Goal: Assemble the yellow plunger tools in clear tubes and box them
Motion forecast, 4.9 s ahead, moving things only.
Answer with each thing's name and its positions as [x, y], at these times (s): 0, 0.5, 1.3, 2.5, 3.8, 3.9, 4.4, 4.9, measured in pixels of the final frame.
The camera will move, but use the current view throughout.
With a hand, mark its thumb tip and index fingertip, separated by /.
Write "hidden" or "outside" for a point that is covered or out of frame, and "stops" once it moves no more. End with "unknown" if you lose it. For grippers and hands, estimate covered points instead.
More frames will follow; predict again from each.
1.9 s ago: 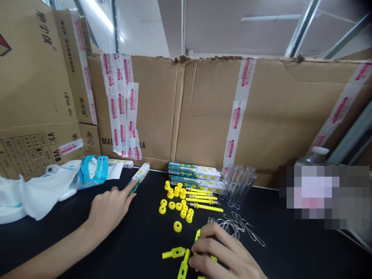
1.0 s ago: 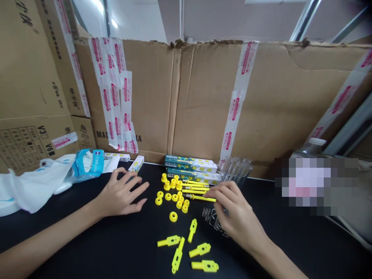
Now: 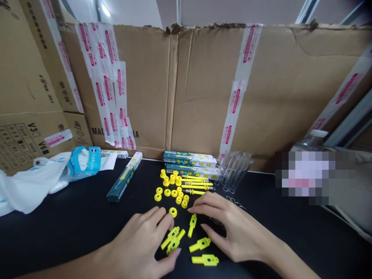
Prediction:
flat yellow slotted piece: [170, 237] [175, 226] [176, 225] [178, 222] stops
flat yellow slotted piece: [176, 242] [176, 234] [176, 233] [176, 229] [180, 226] stops
flat yellow slotted piece: [192, 225] [192, 229] [184, 237] [182, 231] stops
flat yellow slotted piece: [200, 245] [200, 245] [200, 245] [180, 244] [183, 265] [184, 256] [181, 248] [177, 242]
flat yellow slotted piece: [206, 260] [206, 260] [206, 260] [183, 251] [199, 237] [203, 237] [200, 241] [188, 244]
left hand: [172, 246]/[172, 234] [171, 235]/[176, 226] [176, 248]/[179, 225] [175, 250]/[179, 228] [182, 253]/[187, 252] [185, 278]/[192, 268] [177, 262]/[184, 250] [174, 226]/[178, 216]
right hand: [206, 226]/[189, 214] [200, 226]/[186, 223] [187, 242]/[188, 236] [189, 252]/[187, 249] [200, 241]/[202, 243] [200, 239]/[201, 240] [200, 247]/[202, 247] [188, 249]/[191, 244]

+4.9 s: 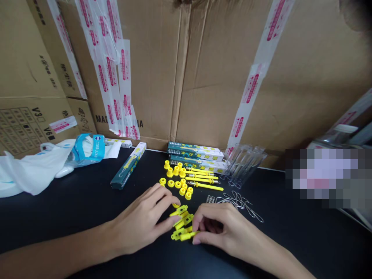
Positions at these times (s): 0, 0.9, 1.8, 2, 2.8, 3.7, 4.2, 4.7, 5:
flat yellow slotted piece: [179, 211] [179, 211] [181, 205] [182, 202] [179, 200] stops
flat yellow slotted piece: [181, 217] [178, 218] [179, 209] [180, 207] [177, 205] stops
flat yellow slotted piece: [184, 222] [184, 222] [186, 215] [187, 212] [184, 211] stops
flat yellow slotted piece: [181, 232] [181, 232] [177, 217] [180, 218] [177, 214] stops
flat yellow slotted piece: [190, 235] [185, 238] [186, 227] [185, 222] [182, 220] stops
left hand: [176, 216]/[181, 207] [183, 256]/[181, 207] [182, 227]/[189, 223] [182, 222]/[186, 220] [166, 179]/[167, 185] [158, 200]/[163, 206] [157, 193]/[162, 199] [169, 190]/[173, 189] [167, 186]/[169, 198]
right hand: [191, 240]/[193, 235] [190, 232]/[195, 235] [223, 180]/[220, 182] [222, 181]/[219, 183] [226, 180]/[215, 174] [222, 185]/[214, 184] [220, 185]/[218, 190] [214, 186]/[210, 190] [202, 193]/[200, 217]

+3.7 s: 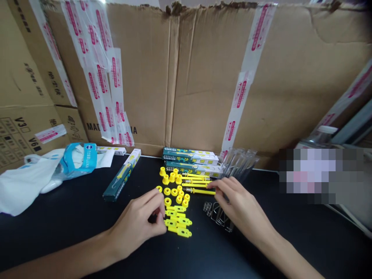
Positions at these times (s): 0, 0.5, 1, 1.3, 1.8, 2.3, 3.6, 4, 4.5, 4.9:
left hand: [154, 212]/[159, 218] [153, 204]/[158, 210] [165, 201]/[169, 199] [163, 197]/[166, 209] [183, 221]/[188, 218] [181, 213]/[182, 202] [171, 198]/[167, 201] [154, 185]/[155, 184] [159, 190]/[161, 190] [164, 201]/[155, 190]
right hand: [218, 191]/[210, 191] [217, 191]/[215, 196] [210, 194]/[206, 198] [198, 203]/[198, 228] [180, 218]/[182, 261] [179, 218]/[175, 225] [213, 189]/[205, 188] [207, 192]/[204, 192] [208, 190]/[206, 191] [202, 196]/[200, 195]

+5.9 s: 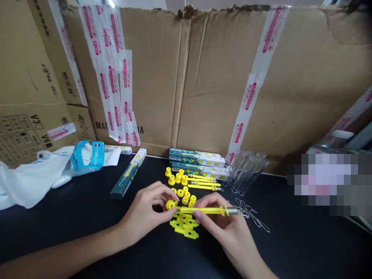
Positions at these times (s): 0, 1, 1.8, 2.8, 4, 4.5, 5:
yellow plunger rod with metal tip: [208, 211] [199, 218] [191, 199] [163, 175] [166, 176] [167, 178] [169, 173]
round yellow cap: [171, 205] [182, 212] [177, 202] [163, 174] [165, 178] [166, 179] [167, 176]
left hand: [176, 209]/[177, 203] [184, 219]/[186, 207] [177, 204]/[178, 202] [168, 182]/[171, 179] [169, 186]/[171, 191] stops
right hand: [195, 212]/[198, 211] [190, 218]/[192, 213] [197, 212]/[192, 203] [254, 198]/[247, 201] [250, 204]/[247, 208] [246, 207]/[246, 212] [237, 206]/[231, 198]

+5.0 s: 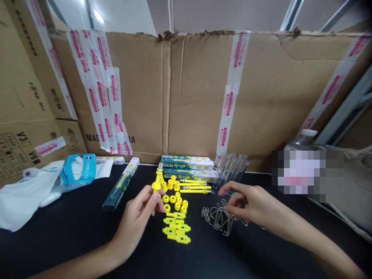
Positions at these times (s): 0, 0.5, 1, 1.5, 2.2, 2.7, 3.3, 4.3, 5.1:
yellow plunger rod with metal tip: [159, 182] [172, 193] [174, 198] [173, 198] [174, 199] [174, 200] [173, 199] [179, 202] [179, 203]
round yellow cap: [158, 185] [172, 193] [172, 194] [172, 194] [173, 193] [173, 194] [172, 194] [179, 198] [179, 198]
bent metal wire clip: [228, 208] [188, 225] [184, 223] [184, 223] [186, 220] [185, 223] [184, 223] [183, 227] [181, 228]
left hand: [159, 194]/[162, 203] [181, 204]/[182, 205] [182, 206]/[183, 206] [183, 207]/[182, 209] [189, 222]/[185, 201] [181, 205]/[184, 204] [180, 205]/[185, 206] [185, 209]/[183, 211] [184, 208]/[185, 215]
right hand: [224, 209]/[220, 201] [186, 228]/[195, 230] [186, 222]/[193, 225] [185, 222]/[187, 222] [192, 219]/[191, 229] [189, 221]/[195, 232] [189, 220]/[191, 228] [186, 227]/[191, 239] [185, 233]/[186, 238]

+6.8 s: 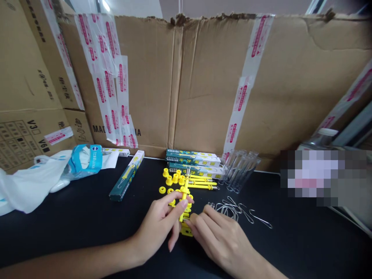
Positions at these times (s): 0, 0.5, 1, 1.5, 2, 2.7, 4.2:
yellow plunger rod with metal tip: [185, 194] [184, 195] [187, 195] [188, 197] [189, 196] [187, 190] [177, 195]
round yellow cap: [185, 191] [184, 191] [187, 192] [188, 196] [188, 196] [187, 190] [178, 197]
left hand: [190, 199]/[192, 206] [189, 199]/[190, 204] [192, 204]/[193, 205] [196, 203]/[194, 221] [196, 202]/[193, 225] [188, 194]/[193, 207] [188, 202]/[184, 203]
right hand: [193, 222]/[194, 233] [191, 221]/[194, 229] [188, 231]/[191, 236] [191, 231]/[193, 237] [192, 230]/[192, 235] [193, 214]/[188, 222] [176, 222]/[185, 206]

